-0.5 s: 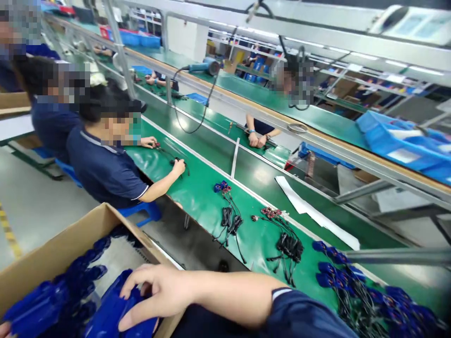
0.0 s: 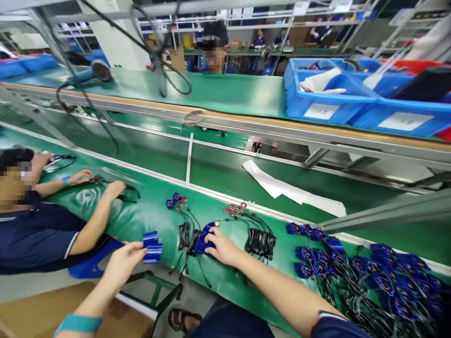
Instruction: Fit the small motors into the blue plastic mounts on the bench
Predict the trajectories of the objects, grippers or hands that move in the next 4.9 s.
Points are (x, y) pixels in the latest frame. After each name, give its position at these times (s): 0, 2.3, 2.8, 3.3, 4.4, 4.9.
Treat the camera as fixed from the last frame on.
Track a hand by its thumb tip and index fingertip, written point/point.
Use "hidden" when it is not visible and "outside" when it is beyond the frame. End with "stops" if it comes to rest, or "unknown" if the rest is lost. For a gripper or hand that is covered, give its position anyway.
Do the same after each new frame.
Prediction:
small motor with black cable: hidden hidden hidden hidden (240, 245) (233, 237)

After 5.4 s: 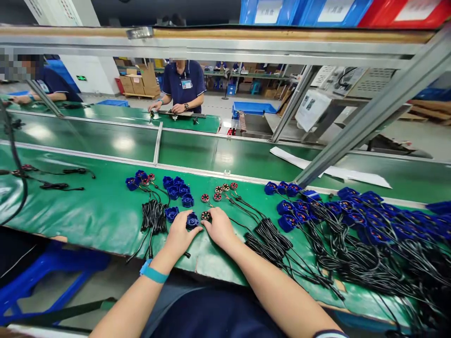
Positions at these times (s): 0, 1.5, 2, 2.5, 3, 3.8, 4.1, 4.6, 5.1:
blue plastic mount: (192, 221) (190, 216) (195, 222) (195, 223) (196, 224) (202, 226) (202, 222) stops
small motor with black cable: (206, 216) (200, 221) (214, 228) (215, 231) (204, 220) (201, 225) stops
left hand: (198, 225)/(192, 212) (196, 223)/(198, 216) (193, 229)/(198, 210) (198, 229)/(195, 212) (199, 228)/(198, 212) (200, 239)/(198, 213) (200, 239)/(193, 208) (199, 229)/(199, 214) (204, 228)/(201, 222)
right hand: (204, 221)/(208, 216) (204, 231)/(207, 225) (217, 233)/(217, 227) (217, 241)/(215, 231) (203, 226)/(201, 216) (198, 236)/(201, 224) (197, 229)/(200, 220) (203, 229)/(204, 216) (214, 225)/(212, 223)

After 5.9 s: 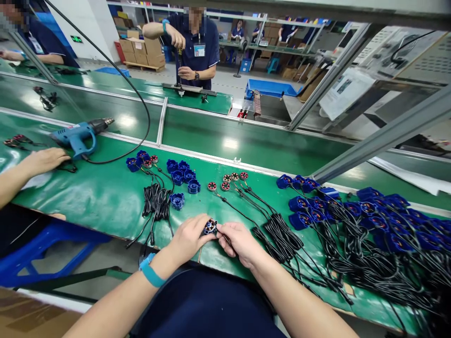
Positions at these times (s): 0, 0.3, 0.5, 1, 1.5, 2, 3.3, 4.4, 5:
blue plastic mount: (210, 227) (208, 225) (209, 225) (211, 226) (211, 226) (209, 224) (261, 176) stops
small motor with black cable: (210, 226) (209, 226) (209, 226) (211, 225) (210, 226) (208, 226) (261, 175) stops
blue plastic mount: (194, 187) (194, 187) (194, 187) (194, 187) (194, 187) (194, 187) (201, 203) (196, 204) (204, 208)
small motor with black cable: (212, 187) (212, 187) (212, 187) (212, 187) (212, 187) (212, 187) (212, 187) (218, 199) (208, 205)
left hand: (213, 236)/(210, 221) (213, 234)/(213, 222) (213, 234)/(213, 223) (212, 233)/(212, 222) (214, 235)/(209, 221) (216, 232)/(212, 221) (205, 208)/(204, 205) (203, 208)/(198, 193) (202, 215)/(203, 193)
right hand: (217, 224)/(218, 236) (214, 227)/(216, 237) (211, 227)/(218, 237) (212, 226)/(220, 239) (212, 224)/(218, 230) (213, 221)/(212, 222) (259, 179)/(263, 173) (215, 202)/(217, 193) (210, 211)/(205, 200)

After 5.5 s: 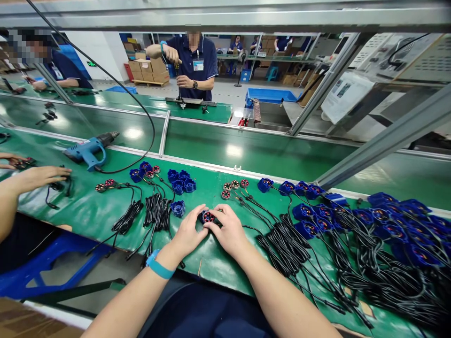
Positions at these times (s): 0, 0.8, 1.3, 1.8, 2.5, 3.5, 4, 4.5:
blue plastic mount: (206, 217) (206, 216) (211, 225) (208, 224) (210, 227) (211, 225) (289, 201) hidden
small motor with black cable: (207, 216) (207, 216) (212, 226) (208, 225) (209, 227) (211, 226) (291, 199) hidden
blue plastic mount: (178, 208) (178, 208) (178, 208) (178, 208) (178, 208) (178, 208) (174, 204) (206, 209)
left hand: (203, 226)/(204, 206) (206, 221)/(209, 213) (211, 231)/(214, 223) (213, 230)/(214, 223) (214, 235)/(214, 226) (212, 230)/(213, 224) (192, 215)/(186, 201) (208, 214)/(210, 202)
right hand: (208, 223)/(206, 212) (221, 219)/(221, 222) (221, 218)/(221, 216) (211, 223)/(215, 217) (209, 226)/(213, 222) (216, 222)/(217, 223) (292, 199)/(295, 205) unknown

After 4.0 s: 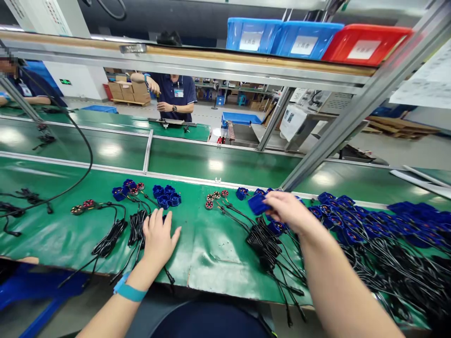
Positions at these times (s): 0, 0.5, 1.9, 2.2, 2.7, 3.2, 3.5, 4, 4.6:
blue plastic mount: (258, 204) hidden (246, 203) stops
small motor with black cable: (259, 202) hidden (247, 201) stops
blue plastic mount: (161, 219) (192, 221) (183, 220) (187, 220) (195, 225) (196, 226) (197, 226) (194, 231) (198, 232)
small motor with black cable: (209, 205) (209, 205) (202, 220) (205, 217) (197, 223) (197, 224) (198, 226) (195, 230) (199, 231)
left hand: (179, 228)/(173, 214) (194, 225)/(196, 214) (192, 221)/(180, 210) (190, 224)/(183, 207) (193, 231)/(195, 216) (196, 232)/(194, 216) (197, 231)/(200, 223) (203, 239)/(195, 225) (200, 237)/(201, 225)

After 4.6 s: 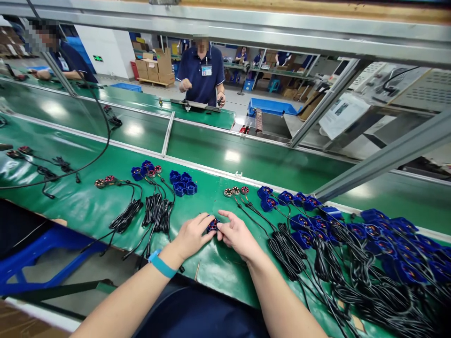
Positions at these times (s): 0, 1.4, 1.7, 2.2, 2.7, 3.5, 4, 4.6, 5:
blue plastic mount: (212, 225) (209, 226) (211, 228) (215, 228) (219, 229) (213, 241) stops
small motor with black cable: (213, 225) (210, 226) (210, 229) (215, 228) (219, 230) (215, 241) stops
blue plastic mount: (190, 189) (190, 189) (190, 189) (190, 189) (190, 189) (190, 189) (206, 197) (207, 204) (210, 207)
small motor with black cable: (228, 192) (228, 192) (228, 192) (228, 192) (228, 192) (225, 192) (218, 206) (223, 207) (217, 207)
left hand: (213, 231)/(215, 219) (213, 232)/(216, 222) (213, 233)/(216, 225) (216, 235)/(215, 223) (216, 234)/(215, 221) (211, 248)/(205, 223) (212, 203)/(208, 202) (210, 210)/(212, 195) (212, 214)/(216, 194)
right hand: (217, 223)/(217, 213) (212, 227)/(213, 222) (217, 225)/(217, 226) (217, 233)/(219, 222) (209, 239)/(215, 224) (223, 201)/(223, 192) (217, 211)/(220, 207) (221, 211)/(224, 205) (218, 213)/(219, 204)

